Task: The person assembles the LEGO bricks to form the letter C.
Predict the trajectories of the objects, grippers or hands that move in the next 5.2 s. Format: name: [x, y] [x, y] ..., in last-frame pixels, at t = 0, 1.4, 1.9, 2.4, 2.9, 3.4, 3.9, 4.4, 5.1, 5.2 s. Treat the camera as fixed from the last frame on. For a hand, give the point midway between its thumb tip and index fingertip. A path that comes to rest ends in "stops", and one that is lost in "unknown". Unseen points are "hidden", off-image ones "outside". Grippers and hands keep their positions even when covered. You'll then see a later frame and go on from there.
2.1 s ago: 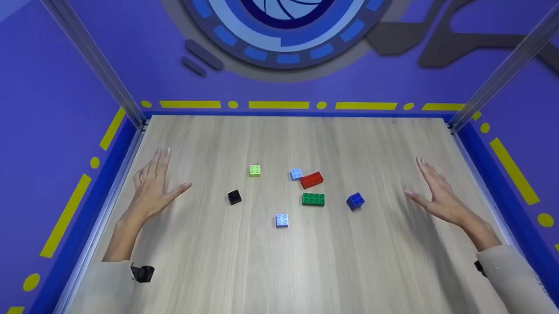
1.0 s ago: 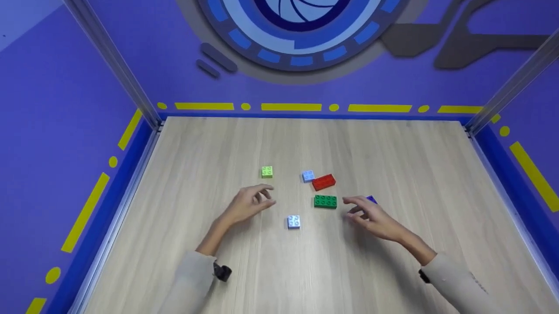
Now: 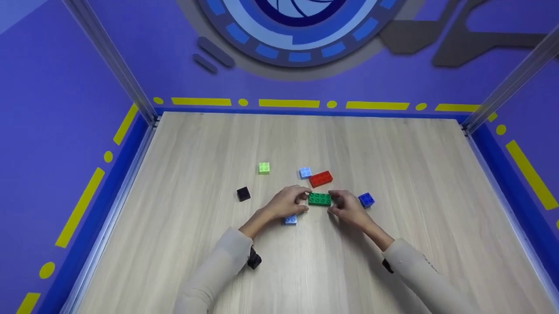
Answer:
dark green 2x4 brick: [320, 200] [313, 213] [310, 213] stops
light blue 2x2 brick: [290, 219] [289, 218] [294, 210] [298, 209] [297, 210] stops
left hand: [312, 204] [293, 221] [299, 213] [302, 212] [301, 213] [304, 215] stops
right hand: [332, 204] [320, 217] [316, 216] [315, 217] [315, 217] [315, 217] [316, 217] [320, 210] [353, 184] [348, 181]

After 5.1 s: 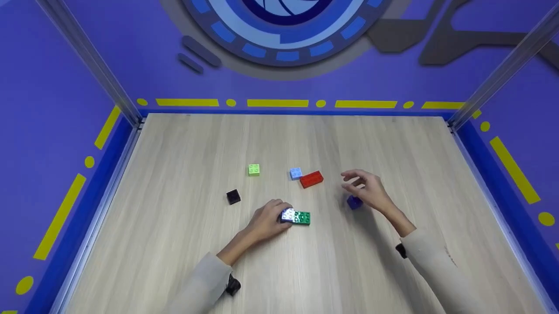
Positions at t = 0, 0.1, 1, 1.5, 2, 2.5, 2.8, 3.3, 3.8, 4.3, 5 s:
light blue 2x2 brick: [295, 174] [295, 174] [295, 173] [292, 180] [303, 196] [305, 210] stops
left hand: [295, 220] [295, 220] [289, 218] [286, 217] [286, 216] [287, 216] [288, 217] [288, 217] [284, 216] [240, 197] [238, 201]
right hand: [344, 184] [338, 181] [296, 176] [293, 183] [303, 199] [305, 214] stops

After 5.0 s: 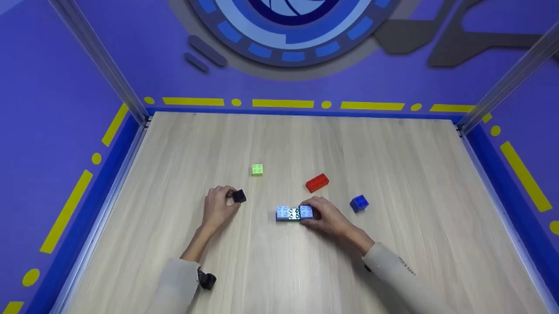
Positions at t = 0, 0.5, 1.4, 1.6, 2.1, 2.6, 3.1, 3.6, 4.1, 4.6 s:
black 2x2 brick: [238, 196] [242, 195] [281, 207] stops
left hand: [240, 201] [245, 201] [285, 211] [287, 213] stops

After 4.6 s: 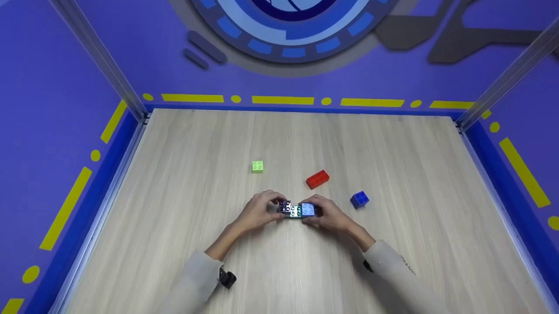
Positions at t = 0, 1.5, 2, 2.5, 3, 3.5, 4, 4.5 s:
dark green 2x4 brick: [296, 211] [319, 234] [320, 234] [321, 221] [319, 202] [307, 199] stops
light blue 2x2 brick: hidden [306, 237] [306, 238] [307, 225] [306, 207] [295, 203] stops
light blue 2x2 brick: [307, 209] [332, 232] [332, 232] [332, 220] [329, 200] [319, 197] stops
black 2x2 brick: [285, 207] [307, 230] [307, 230] [309, 216] [307, 198] [296, 194] stops
dark blue 2x2 brick: [359, 200] [359, 201] [357, 204] [307, 194] [268, 199] [270, 192] [289, 185] [296, 186]
left hand: [289, 212] [362, 205] [361, 213] [314, 204] [274, 203] [275, 197] [295, 189] [302, 191]
right hand: [304, 216] [327, 238] [328, 238] [329, 226] [326, 207] [315, 204] stops

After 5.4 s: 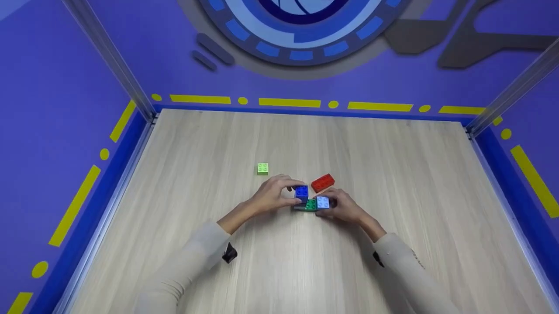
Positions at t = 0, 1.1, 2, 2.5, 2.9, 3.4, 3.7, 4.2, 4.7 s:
left hand: [306, 196] [307, 199] [305, 201] [304, 200] [304, 204] [304, 207] [304, 208] [304, 205] [304, 203]
right hand: [318, 209] [318, 209] [319, 209] [318, 210] [325, 205] [336, 181] [329, 185] [331, 188] [323, 190]

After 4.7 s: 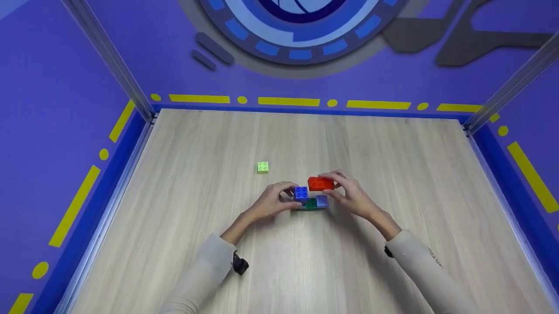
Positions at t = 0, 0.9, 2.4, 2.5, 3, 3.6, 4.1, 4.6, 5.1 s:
dark green 2x4 brick: [310, 204] [311, 205] [310, 204] [310, 204] [310, 204] [291, 211] [265, 203] stops
light blue 2x2 brick: [321, 201] [320, 205] [319, 204] [319, 204] [320, 205] [303, 211] [277, 200] stops
dark blue 2x2 brick: [300, 194] [299, 193] [299, 193] [299, 193] [299, 193] [278, 199] [249, 194] stops
red 2x4 brick: [321, 183] [314, 189] [314, 190] [314, 190] [315, 190] [294, 198] [263, 188] stops
left hand: [305, 201] [304, 200] [304, 200] [304, 200] [305, 200] [284, 206] [255, 199] stops
right hand: [324, 188] [316, 194] [317, 195] [317, 195] [317, 195] [310, 174] [287, 165] [266, 169] [268, 173]

